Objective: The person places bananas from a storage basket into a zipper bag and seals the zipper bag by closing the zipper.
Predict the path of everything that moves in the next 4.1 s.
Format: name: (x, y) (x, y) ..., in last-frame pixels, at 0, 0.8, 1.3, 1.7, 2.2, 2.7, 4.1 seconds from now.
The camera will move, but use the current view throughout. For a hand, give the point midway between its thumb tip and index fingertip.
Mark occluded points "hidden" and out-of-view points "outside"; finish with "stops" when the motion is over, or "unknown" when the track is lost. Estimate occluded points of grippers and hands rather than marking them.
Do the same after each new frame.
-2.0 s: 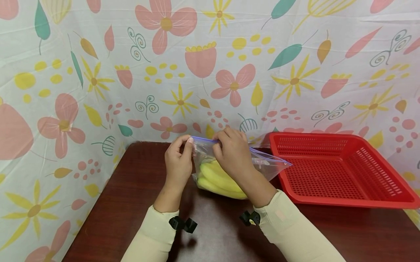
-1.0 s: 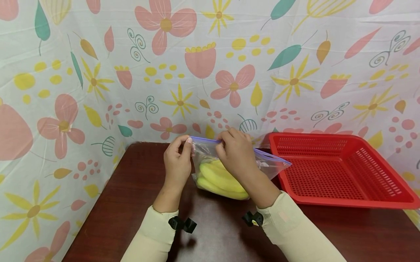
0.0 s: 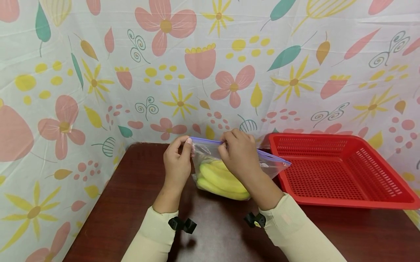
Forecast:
right hand: (232, 144) (233, 144) (234, 143) (235, 142) (238, 143) (240, 144) (246, 145)

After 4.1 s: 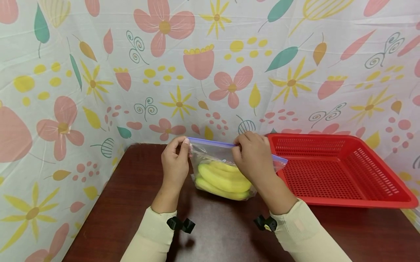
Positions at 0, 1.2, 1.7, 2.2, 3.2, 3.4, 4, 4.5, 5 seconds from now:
right hand: (244, 145) (250, 147) (254, 148) (256, 148) (260, 150) (261, 150) (265, 151) (269, 152) (273, 154)

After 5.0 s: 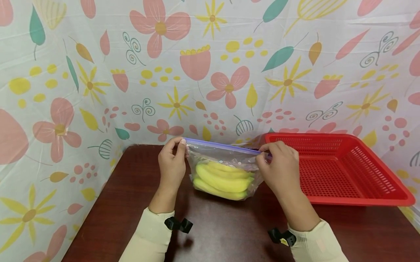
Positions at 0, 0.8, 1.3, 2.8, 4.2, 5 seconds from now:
clear zipper bag of bananas: (226, 170) (226, 170) (226, 170) (228, 172) (230, 182) (232, 185)
left hand: (193, 141) (193, 141) (193, 141) (201, 143) (227, 170) (225, 161)
right hand: (270, 154) (276, 155) (278, 154) (257, 158) (253, 162) (258, 159)

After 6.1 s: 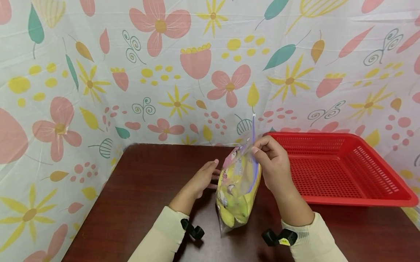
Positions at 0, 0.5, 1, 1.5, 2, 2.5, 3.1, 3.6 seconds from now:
clear zipper bag of bananas: (238, 183) (237, 183) (232, 181) (224, 173) (219, 170) (220, 171) (221, 174) (225, 174)
left hand: (226, 162) (232, 166) (228, 165) (214, 160) (204, 157) (202, 157) (202, 156) (215, 156)
right hand: (260, 150) (258, 149) (261, 149) (259, 151) (259, 155) (257, 160) (250, 167) (227, 174)

